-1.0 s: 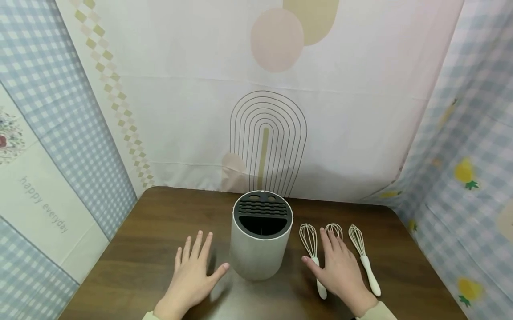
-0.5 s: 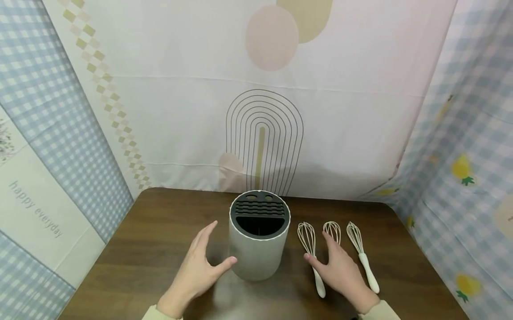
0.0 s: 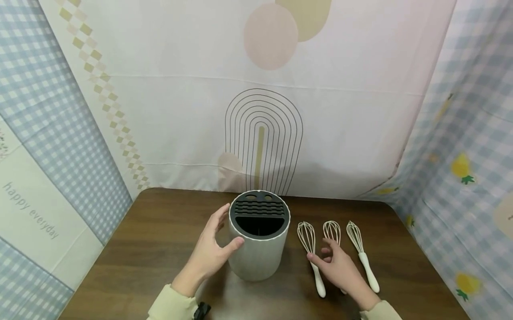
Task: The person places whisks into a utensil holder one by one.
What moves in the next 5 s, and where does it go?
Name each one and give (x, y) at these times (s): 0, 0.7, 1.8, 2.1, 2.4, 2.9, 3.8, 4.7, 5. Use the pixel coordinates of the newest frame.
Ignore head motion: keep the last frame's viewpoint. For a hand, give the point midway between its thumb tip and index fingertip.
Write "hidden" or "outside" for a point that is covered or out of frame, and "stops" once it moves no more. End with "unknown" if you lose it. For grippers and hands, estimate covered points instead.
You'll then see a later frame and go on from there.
white whisk: (313, 257) (313, 258) (314, 254) (314, 239) (316, 223) (324, 207) (305, 202) (278, 209) (272, 213)
right hand: (317, 245) (316, 250) (315, 257) (314, 241) (316, 227) (320, 214) (299, 206) (280, 208) (275, 210)

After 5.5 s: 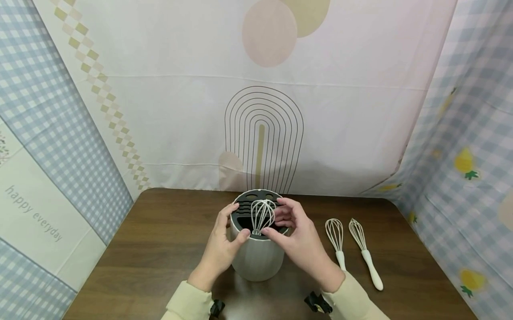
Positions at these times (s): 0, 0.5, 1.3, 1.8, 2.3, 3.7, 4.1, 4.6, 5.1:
white whisk: (340, 253) (340, 253) (340, 253) (340, 253) (339, 253) (337, 224) (336, 207) (298, 195) (271, 208)
right hand: (272, 215) (297, 213) (338, 238) (340, 246) (340, 250) (334, 228) (330, 213) (293, 203) (269, 215)

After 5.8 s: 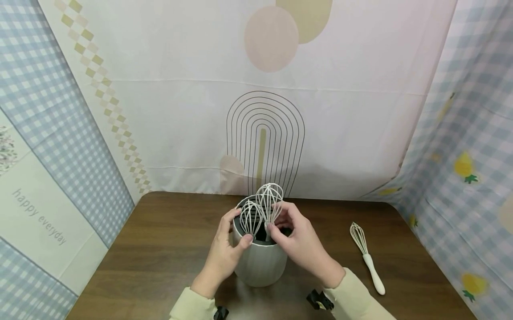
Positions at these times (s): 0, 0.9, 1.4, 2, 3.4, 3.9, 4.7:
narrow white whisk: (366, 257) (366, 257) (366, 257) hidden (367, 257) (366, 257) (340, 230)
right hand: (272, 217) (277, 218) (306, 219) (342, 235) (370, 263) (369, 263) (340, 235)

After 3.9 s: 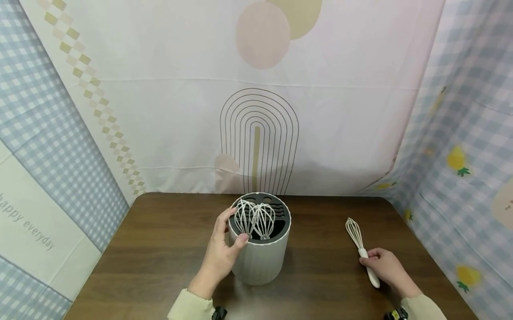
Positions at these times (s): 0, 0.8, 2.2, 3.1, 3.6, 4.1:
narrow white whisk: (362, 252) (336, 227) (319, 190) (300, 192) (288, 204) (283, 216)
right hand: (365, 259) (337, 232) (315, 198) (295, 197) (289, 200) (286, 205)

